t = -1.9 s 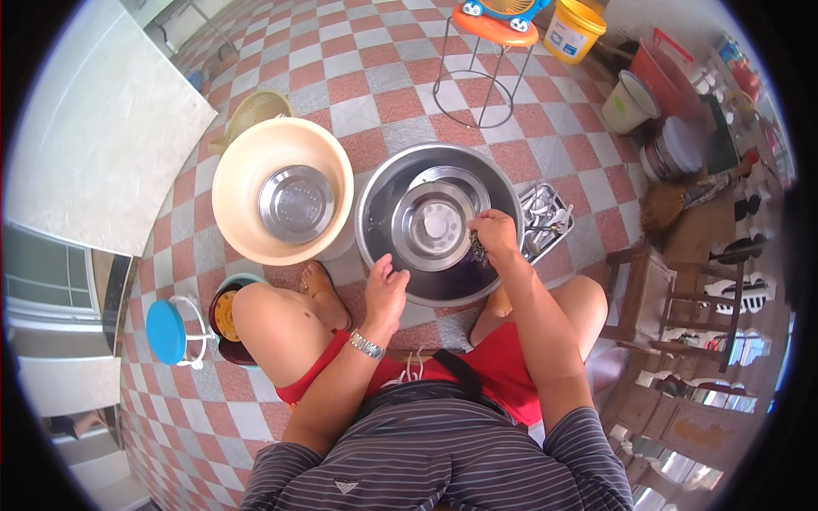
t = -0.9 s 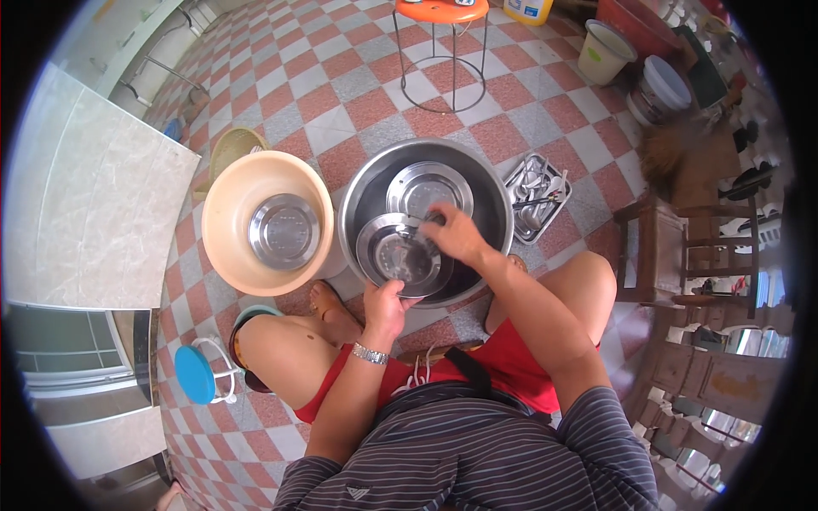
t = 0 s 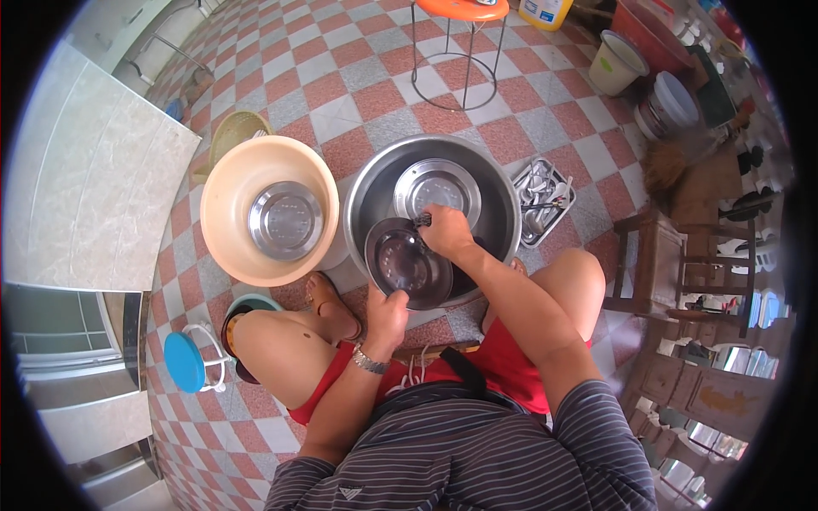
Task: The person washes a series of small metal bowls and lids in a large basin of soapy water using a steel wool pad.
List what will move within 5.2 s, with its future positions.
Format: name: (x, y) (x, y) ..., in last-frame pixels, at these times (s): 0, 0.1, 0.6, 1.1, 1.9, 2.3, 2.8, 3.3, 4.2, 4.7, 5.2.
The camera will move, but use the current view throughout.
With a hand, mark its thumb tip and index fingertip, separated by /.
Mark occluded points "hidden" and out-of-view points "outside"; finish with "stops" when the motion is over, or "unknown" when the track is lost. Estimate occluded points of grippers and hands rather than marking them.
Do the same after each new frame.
shallow steel bowl: (408, 263) (410, 265) (406, 261) (403, 254) (424, 268) (428, 267) (431, 269) (431, 270) (421, 262) (417, 249) (414, 250)
steel wool pad: (423, 220) (408, 222) (412, 208) (432, 208) (409, 235) (398, 248) (397, 244) (401, 241) (416, 213) (380, 264) (419, 207)
left hand: (404, 294)/(396, 263) (406, 299)/(397, 269) (397, 296)/(391, 262) (401, 290)/(392, 262) (403, 283)/(397, 247) (404, 286)/(397, 247) (406, 288)/(403, 249) (407, 287)/(401, 247) (400, 288)/(396, 249) stops
right hand: (422, 227)/(425, 214) (409, 228)/(409, 213) (406, 219)/(407, 199) (424, 219)/(431, 203) (406, 244)/(405, 223) (402, 255)/(392, 242) (404, 247)/(396, 240) (399, 251)/(390, 241) (409, 217)/(409, 198) (381, 267)/(372, 249) (416, 211)/(420, 196)

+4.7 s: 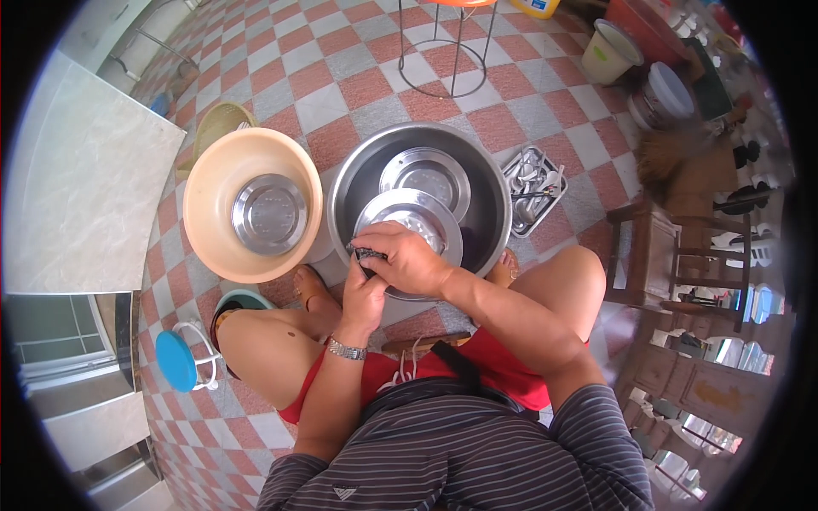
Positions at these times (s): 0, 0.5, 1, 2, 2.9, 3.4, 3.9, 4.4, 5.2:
steel wool pad: (369, 257) (409, 197) (432, 186) (404, 206) (401, 231) (393, 224) (394, 220) (378, 225) (409, 197)
right hand: (370, 260)/(361, 241) (406, 201)/(410, 185) (421, 188)/(431, 177) (400, 226)/(409, 184) (402, 248)/(397, 208) (400, 237)/(392, 209) (401, 224)/(398, 201) (381, 226)/(387, 205) (411, 200)/(422, 194)

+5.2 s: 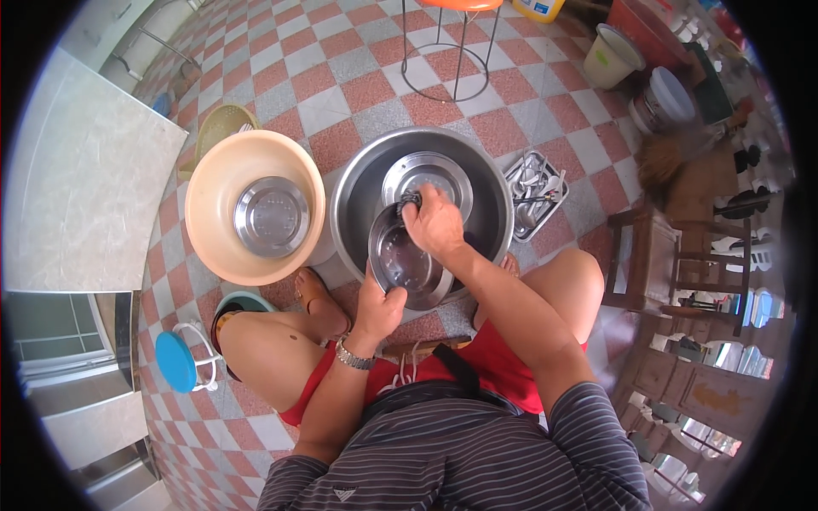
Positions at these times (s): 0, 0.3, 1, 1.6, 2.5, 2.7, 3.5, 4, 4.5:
shallow steel bowl: (409, 255) (408, 257) (395, 241) (411, 255) (364, 237) (367, 237) (370, 239) (368, 247) (344, 241)
steel wool pad: (409, 201) (411, 199) (419, 195) (358, 261) (404, 216) (384, 224) (377, 267) (422, 209) (410, 250)
left hand: (399, 291)/(393, 248) (396, 290)/(390, 249) (391, 286)/(383, 254) (390, 291)/(393, 266) (369, 277)/(355, 244) (370, 273)/(357, 243) (334, 260)/(358, 245) (365, 265)/(347, 245) (340, 264)/(319, 244)
right hand: (411, 204)/(421, 198) (409, 201)/(420, 201) (415, 196)/(421, 185) (364, 266)/(353, 240) (403, 223)/(414, 209) (388, 231)/(399, 201) (374, 273)/(369, 258) (422, 212)/(429, 190) (418, 254)/(414, 248)

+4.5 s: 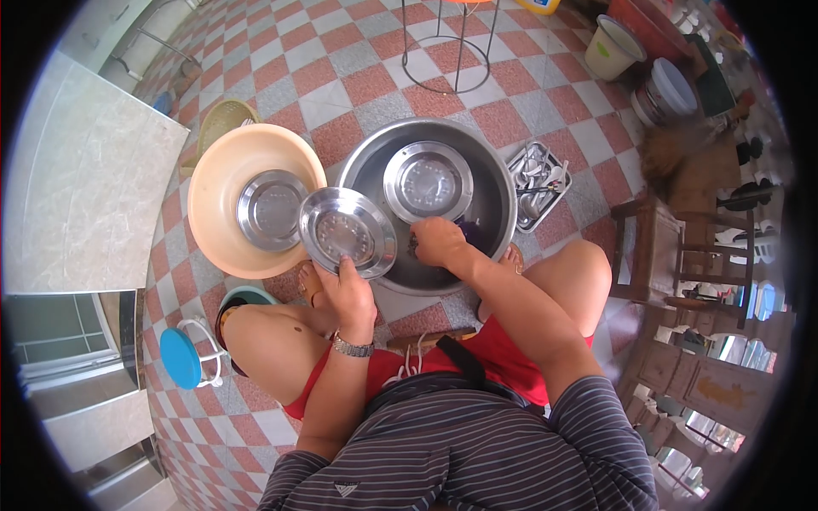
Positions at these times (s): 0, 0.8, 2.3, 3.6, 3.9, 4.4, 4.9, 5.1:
shallow steel bowl: (348, 233) (362, 237) (403, 241) (381, 230) (377, 210) (389, 204) (374, 236) (376, 229)
steel wool pad: (414, 241) (407, 229) (368, 235) (401, 242) (411, 243) (428, 245) (387, 257) (394, 251)
left hand: (344, 256)/(323, 237) (354, 254)/(332, 240) (370, 254)/(381, 247) (344, 247)/(354, 234) (346, 243)/(354, 231) (351, 245)/(370, 236) (368, 254)/(370, 236) (374, 268)/(367, 236)
right hand: (422, 246)/(418, 240) (412, 236)/(410, 223) (375, 242)/(361, 218) (415, 264)/(401, 254) (404, 245)/(398, 236) (409, 214)/(400, 210) (397, 282)/(392, 270) (404, 286)/(386, 255)

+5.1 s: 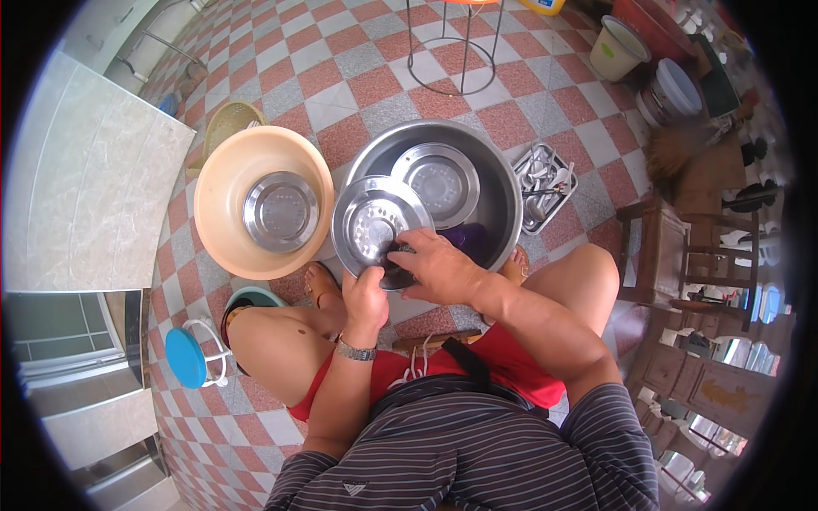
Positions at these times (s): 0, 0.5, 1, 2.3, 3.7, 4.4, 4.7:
shallow steel bowl: (382, 231) (370, 228) (381, 231) (386, 237) (398, 206) (389, 253) (391, 248)
steel wool pad: (400, 253) (427, 222) (430, 221) (433, 224) (440, 189) (426, 243) (431, 238)
right hand: (410, 288)/(392, 257) (425, 234)/(431, 196) (422, 224)/(426, 209) (422, 223)/(422, 209) (432, 200)/(436, 170) (408, 252)/(421, 237) (420, 246)/(433, 236)

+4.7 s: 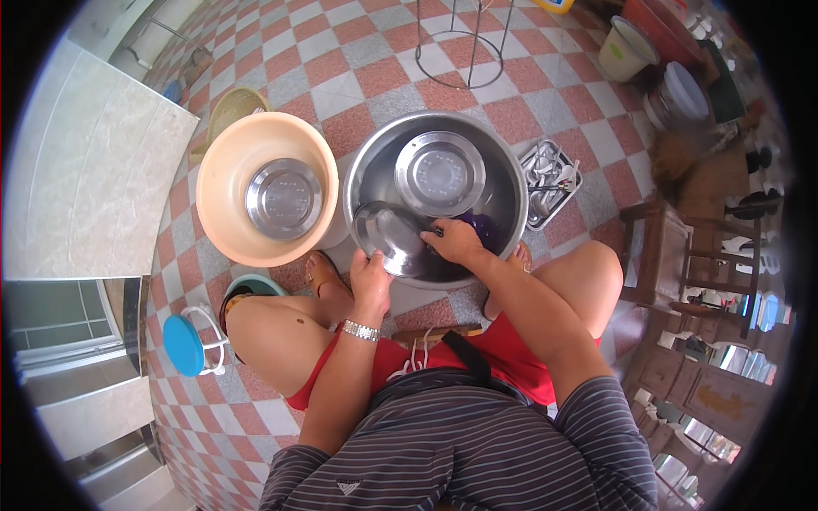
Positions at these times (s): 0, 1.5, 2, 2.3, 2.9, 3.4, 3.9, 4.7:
shallow steel bowl: (394, 239) (378, 224) (403, 237) (408, 237) (407, 235) (409, 232) (419, 233) (418, 237)
steel wool pad: (435, 230) (428, 245) (407, 206) (408, 199) (394, 226) (441, 187) (385, 233) (442, 184)
left hand: (379, 250)/(381, 239) (373, 268)/(369, 247) (400, 272)/(406, 245) (402, 278)/(407, 246) (399, 279)/(404, 252) (392, 274)/(400, 247) (391, 272)/(394, 251) (390, 270)/(393, 248)
right hand: (423, 237)/(436, 228) (427, 256)/(429, 243) (400, 214)/(409, 192) (400, 201)/(412, 184) (388, 229)/(397, 211) (433, 176)/(439, 170) (371, 242)/(378, 222) (427, 166)/(432, 175)

